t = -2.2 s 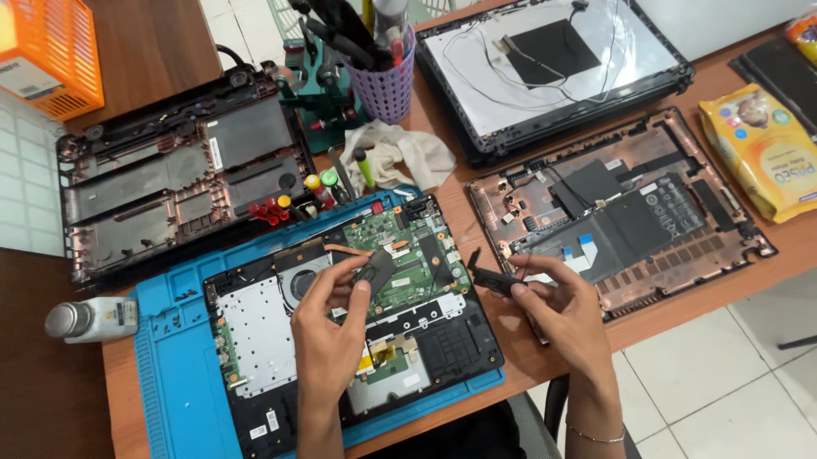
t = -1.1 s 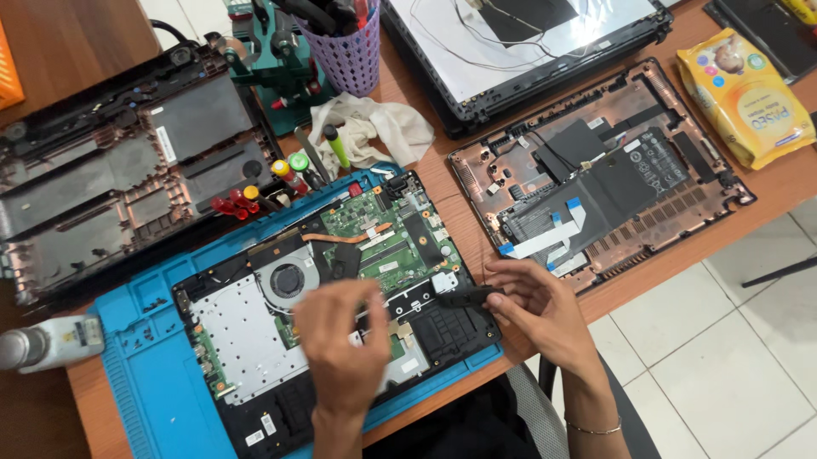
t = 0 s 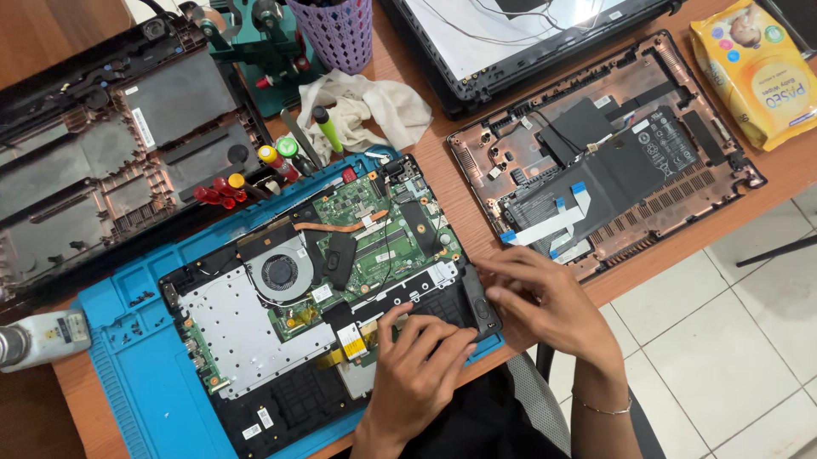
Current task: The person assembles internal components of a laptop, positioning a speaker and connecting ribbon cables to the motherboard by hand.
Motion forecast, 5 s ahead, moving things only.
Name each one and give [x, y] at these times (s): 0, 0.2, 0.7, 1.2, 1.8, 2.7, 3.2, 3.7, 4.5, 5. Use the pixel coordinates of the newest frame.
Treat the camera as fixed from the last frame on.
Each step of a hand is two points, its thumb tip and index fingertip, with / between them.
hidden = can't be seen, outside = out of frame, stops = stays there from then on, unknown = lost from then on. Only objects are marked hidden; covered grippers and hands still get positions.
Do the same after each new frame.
black laptop speaker module: [477, 301] [475, 299] [475, 298] [477, 295] [479, 295] [482, 299] [481, 294] [476, 283] [474, 287] [480, 294]
left hand: [472, 350]/[471, 333] [475, 350]/[471, 337] [479, 348]/[469, 335] [483, 345]/[469, 329] [484, 341]/[475, 324] [462, 326]/[468, 287] [470, 326]/[458, 283] [412, 297]/[424, 257] [420, 288]/[426, 273] [398, 285]/[416, 268]
right hand: [487, 294]/[475, 264] [480, 322]/[473, 265] [479, 320]/[468, 263] [475, 319]/[469, 265] [481, 312]/[474, 263] [494, 328]/[485, 272] [488, 320]/[485, 273] [474, 296]/[468, 257] [471, 298]/[465, 264] [474, 300]/[466, 282]

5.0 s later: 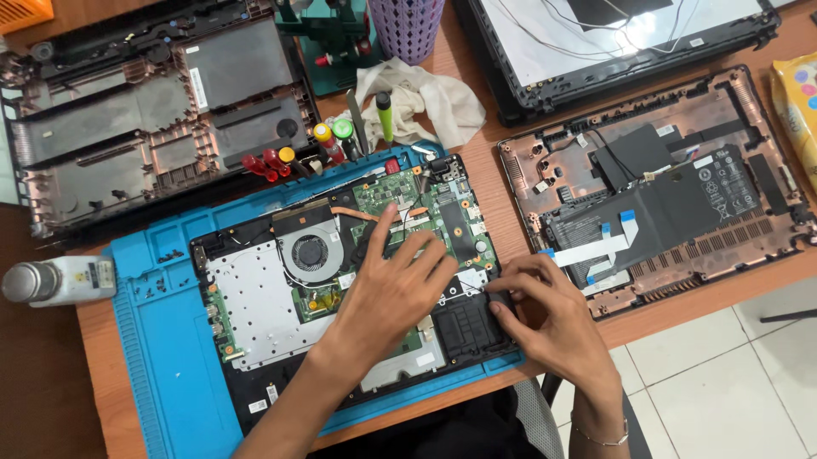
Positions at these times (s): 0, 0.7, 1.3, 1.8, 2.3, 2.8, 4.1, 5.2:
left hand: [421, 282]/[443, 267] [408, 276]/[435, 261] [416, 320]/[423, 306] [439, 313]/[456, 300] [444, 316]/[461, 298] [442, 310]/[460, 294] [433, 309]/[455, 295] [418, 309]/[434, 303]
right hand: [494, 310]/[490, 290] [495, 309]/[487, 289] [494, 308]/[482, 291] [493, 305]/[484, 291] [493, 307]/[484, 293] [496, 304]/[488, 290] [495, 308]/[490, 291] [490, 317]/[471, 297]

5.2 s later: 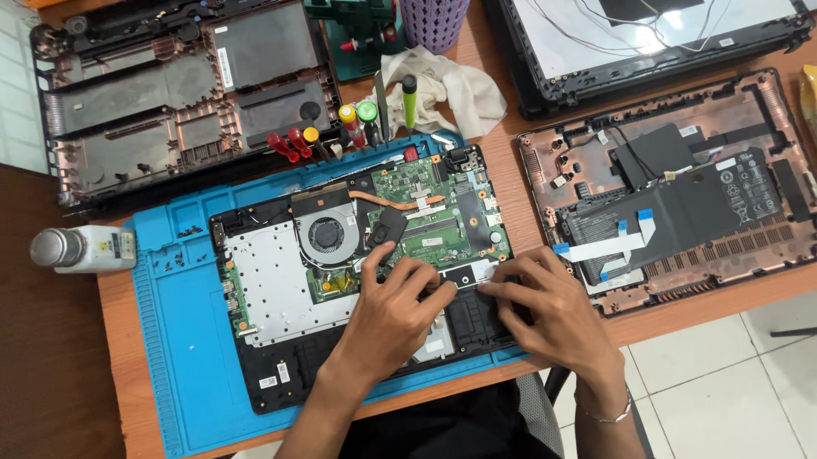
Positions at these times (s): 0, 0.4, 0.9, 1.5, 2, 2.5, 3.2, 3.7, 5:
left hand: [431, 296]/[448, 290] [425, 297]/[448, 295] [398, 304]/[421, 301] [399, 299]/[419, 301] [409, 299]/[414, 295] [407, 301]/[413, 297] [419, 292]/[425, 286] [415, 301]/[417, 297] [382, 314]/[375, 291]
right hand: [503, 308]/[484, 287] [499, 309]/[477, 290] [487, 307]/[465, 291] [467, 311]/[444, 299] [465, 310]/[439, 295] [472, 307]/[444, 293] [478, 310]/[444, 296] [449, 329]/[442, 298] [433, 335]/[432, 306]

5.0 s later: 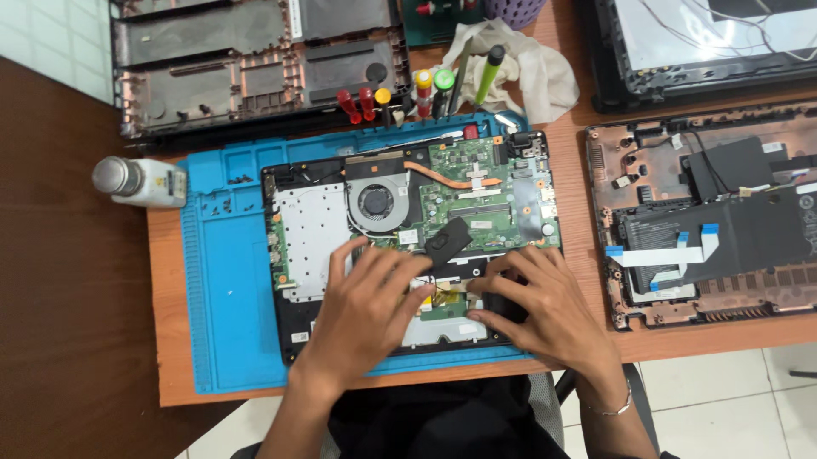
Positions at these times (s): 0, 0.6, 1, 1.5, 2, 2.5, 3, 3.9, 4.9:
black laptop speaker module: [447, 241] [447, 242] [448, 237] [450, 241] [395, 261] [325, 281] stops
left hand: [428, 289]/[423, 264] [399, 264]/[451, 234] [400, 265]/[463, 244] [443, 284]/[464, 243] [378, 273]/[391, 240] [315, 283]/[327, 264] [418, 306]/[419, 269] [446, 295]/[447, 293] [455, 284]/[452, 275]
right hand: [472, 319]/[475, 289] [472, 319]/[474, 290] [472, 319]/[475, 291] [472, 318]/[478, 292] [473, 318]/[478, 296] [477, 320]/[484, 304] [484, 320]/[482, 309] stops

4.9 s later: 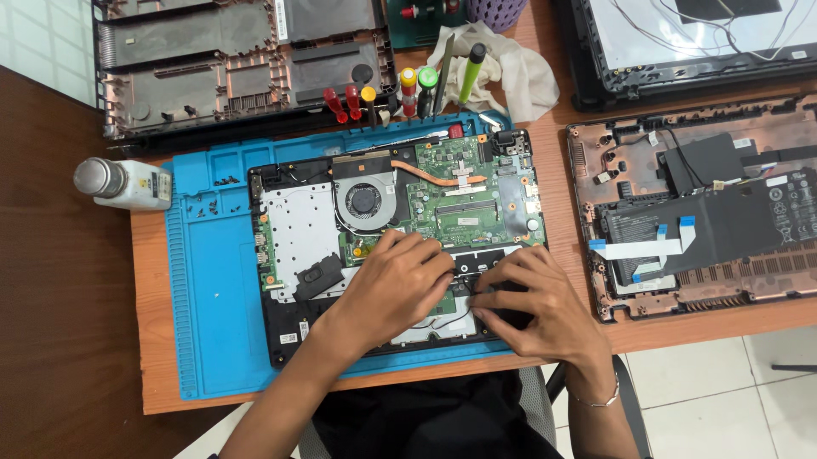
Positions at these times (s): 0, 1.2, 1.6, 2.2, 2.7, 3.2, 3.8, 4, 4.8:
left hand: [449, 281]/[445, 272] [406, 312]/[425, 274] [405, 310]/[414, 275] [406, 302]/[408, 276] [414, 296]/[414, 279] [420, 294]/[416, 274] [423, 288]/[418, 273] [424, 285]/[419, 271] [431, 280]/[422, 269]
right hand: [481, 314]/[478, 306] [486, 317]/[459, 287] [486, 314]/[452, 277] [488, 312]/[451, 288] [492, 311]/[460, 280] [500, 314]/[471, 287] [508, 304]/[471, 275] [506, 305]/[480, 285] [501, 304]/[471, 277]

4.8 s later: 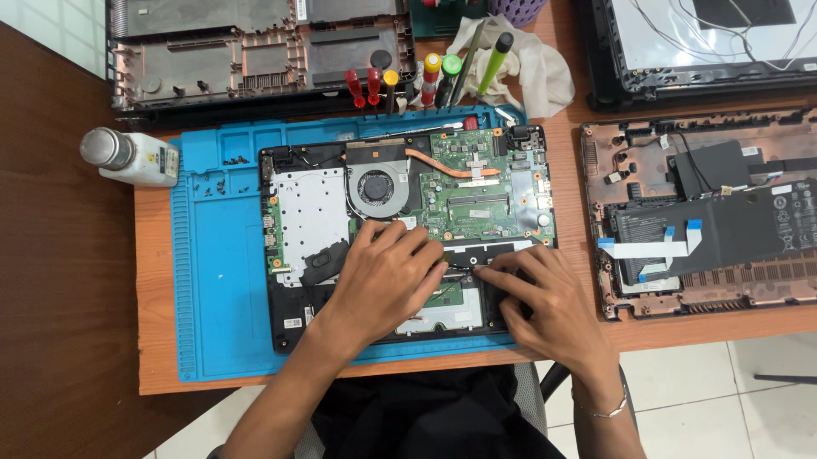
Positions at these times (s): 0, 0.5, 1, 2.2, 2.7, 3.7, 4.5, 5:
left hand: [441, 269]/[432, 257] [441, 266]/[432, 254] [439, 267]/[432, 253] [443, 281]/[428, 259] [412, 330]/[425, 299] [403, 309]/[417, 277] [404, 291]/[390, 281] [408, 300]/[391, 319]
right hand: [509, 296]/[480, 268] [510, 310]/[471, 270] [502, 335]/[466, 280] [494, 315]/[459, 272] [499, 317]/[453, 270] [496, 320]/[445, 271] [482, 322]/[447, 274] [482, 311]/[444, 271]

